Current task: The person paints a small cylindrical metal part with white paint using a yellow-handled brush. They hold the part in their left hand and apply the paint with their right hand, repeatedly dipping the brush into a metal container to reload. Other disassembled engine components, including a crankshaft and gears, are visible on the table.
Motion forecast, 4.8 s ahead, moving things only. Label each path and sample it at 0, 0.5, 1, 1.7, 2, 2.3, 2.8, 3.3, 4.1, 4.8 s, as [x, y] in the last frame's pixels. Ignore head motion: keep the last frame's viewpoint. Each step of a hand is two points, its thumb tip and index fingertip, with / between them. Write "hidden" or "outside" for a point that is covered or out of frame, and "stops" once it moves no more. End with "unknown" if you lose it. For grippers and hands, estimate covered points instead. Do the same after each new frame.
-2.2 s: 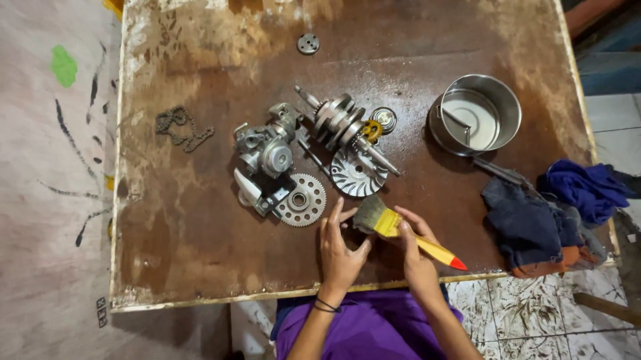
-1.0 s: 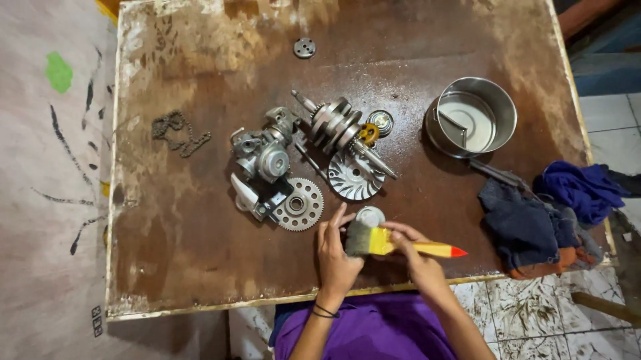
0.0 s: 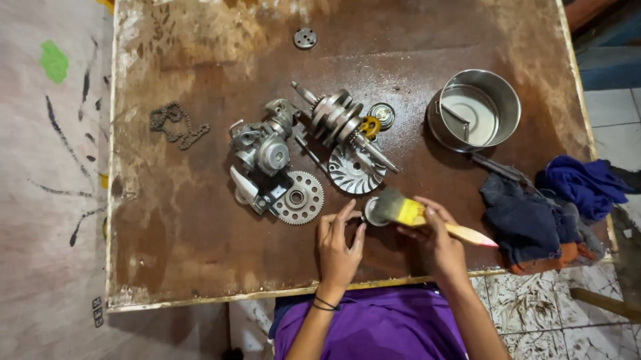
yellow paintbrush with red tip: [433, 220] [421, 227] [423, 224] [441, 223] [442, 233] [436, 234] [428, 225] [427, 216] [431, 220] [415, 232]
left hand: [363, 228]/[353, 200] [359, 224]/[353, 197] [362, 228]/[357, 200] [382, 233]/[364, 199] [378, 233]/[363, 200] [373, 235]/[363, 199] [377, 237]/[365, 200] stops
right hand: [431, 209]/[415, 199] [414, 216]/[399, 209] [420, 213]/[402, 208] [436, 213]/[422, 204] [430, 226]/[419, 218] [425, 225]/[412, 218] [419, 214]/[407, 205] [418, 208]/[405, 196] [424, 209]/[413, 197] [409, 222]/[398, 212]

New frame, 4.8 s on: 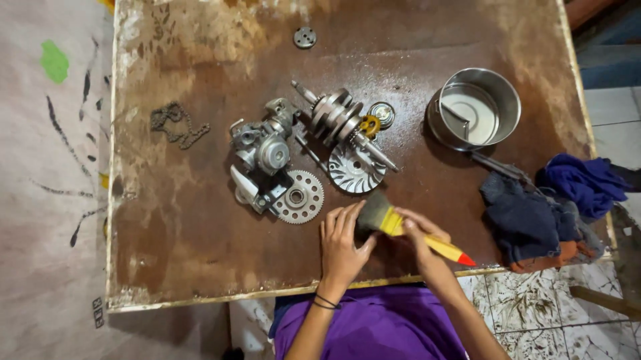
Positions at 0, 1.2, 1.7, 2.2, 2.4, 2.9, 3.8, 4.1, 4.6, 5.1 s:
yellow paintbrush with red tip: [414, 233] [411, 239] [406, 247] [404, 251] [411, 238] [417, 235] [414, 235] [413, 238] [408, 242] [409, 243]
right hand: [407, 223]/[397, 213] [398, 239]/[390, 223] [392, 243]/[384, 229] [390, 246]/[380, 229] [396, 236]/[388, 221] [404, 229]/[411, 194] [399, 232]/[400, 201] [396, 234]/[395, 204] [392, 239]/[391, 210] [393, 239]/[392, 213]

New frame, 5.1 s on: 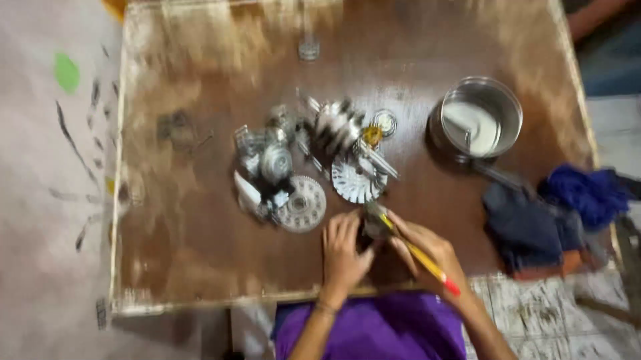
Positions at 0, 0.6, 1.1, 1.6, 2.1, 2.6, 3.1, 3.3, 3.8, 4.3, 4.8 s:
yellow paintbrush with red tip: [410, 246] [410, 249] [409, 247] [411, 245] [413, 243] [424, 244] [414, 253] [409, 252] [412, 245] [428, 232] [425, 228]
right hand: [394, 243]/[393, 216] [394, 246]/[392, 217] [393, 246]/[391, 216] [395, 245]/[391, 217] [399, 243]/[395, 214] [410, 239]/[411, 211] [399, 249]/[396, 220] [395, 250]/[392, 222] [399, 242]/[396, 213] [415, 226]/[409, 207] [416, 221]/[410, 203]

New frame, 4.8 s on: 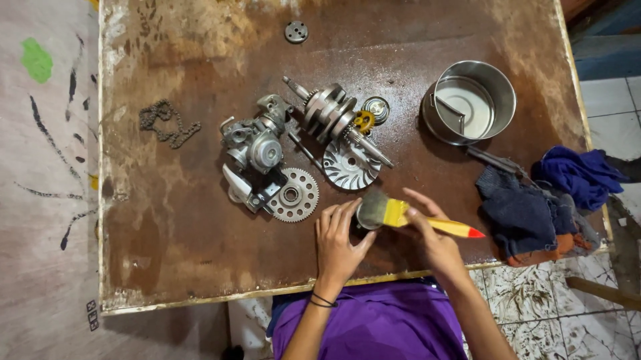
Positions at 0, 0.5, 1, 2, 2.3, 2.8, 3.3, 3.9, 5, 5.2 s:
yellow paintbrush with red tip: [420, 219] [414, 226] [408, 234] [427, 216] [429, 218] [428, 224] [424, 238] [445, 226] [433, 239] [435, 221]
left hand: [371, 235]/[357, 200] [369, 238]/[344, 191] [367, 236]/[345, 191] [375, 233]/[348, 192] [377, 232]/[348, 192] [378, 235]/[350, 192] [377, 234]/[352, 194] [375, 231]/[358, 200] stops
right hand: [410, 212]/[404, 194] [402, 217]/[391, 206] [397, 227]/[387, 215] [418, 208]/[408, 195] [419, 208]/[409, 195] [418, 217]/[406, 205] [413, 230]/[401, 220] [432, 219]/[421, 209] [414, 239]/[402, 228] [417, 217]/[404, 206]

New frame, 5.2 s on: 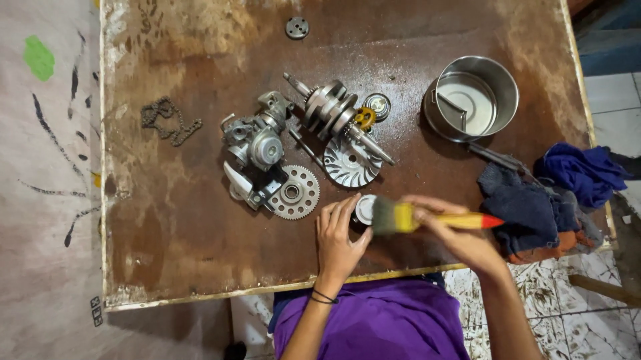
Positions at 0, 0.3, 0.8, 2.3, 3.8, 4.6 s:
yellow paintbrush with red tip: [436, 219] [433, 217] [433, 207] [417, 219] [426, 225] [428, 221]
left hand: [371, 230]/[358, 196] [369, 231]/[356, 196] [374, 229]/[356, 196] [374, 232]/[348, 192] [373, 234]/[349, 191] [390, 260]/[373, 247]
right hand: [418, 215]/[405, 204] [416, 213]/[404, 204] [420, 197]/[407, 186] [405, 212]/[395, 198] [415, 217]/[402, 207] [414, 214]/[402, 203]

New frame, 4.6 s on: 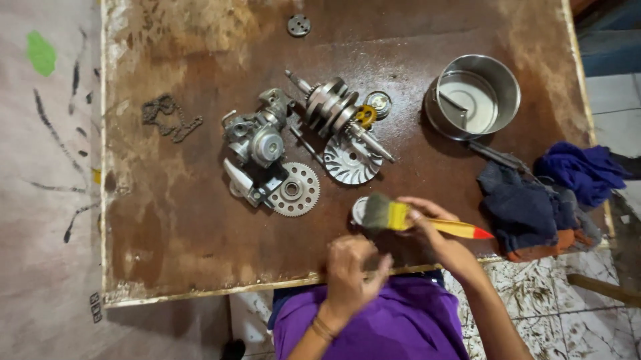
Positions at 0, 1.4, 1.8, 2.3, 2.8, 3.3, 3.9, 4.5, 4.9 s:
yellow paintbrush with red tip: [426, 221] [426, 223] [411, 234] [414, 223] [410, 224] [414, 224] [420, 215] [424, 216] [428, 221]
left hand: [388, 260]/[371, 247] [363, 322]/[356, 300] [279, 308]/[266, 294] [277, 328]/[268, 311] [309, 287]/[307, 280] [367, 236]/[346, 206] [363, 232]/[340, 200] stops
right hand: [411, 214]/[400, 203] [413, 215]/[400, 204] [395, 229]/[382, 218] [402, 214]/[391, 205] [400, 215]/[390, 204] [402, 214]/[390, 206] [408, 206]/[397, 195] [412, 208]/[400, 199] [413, 215]/[401, 208]

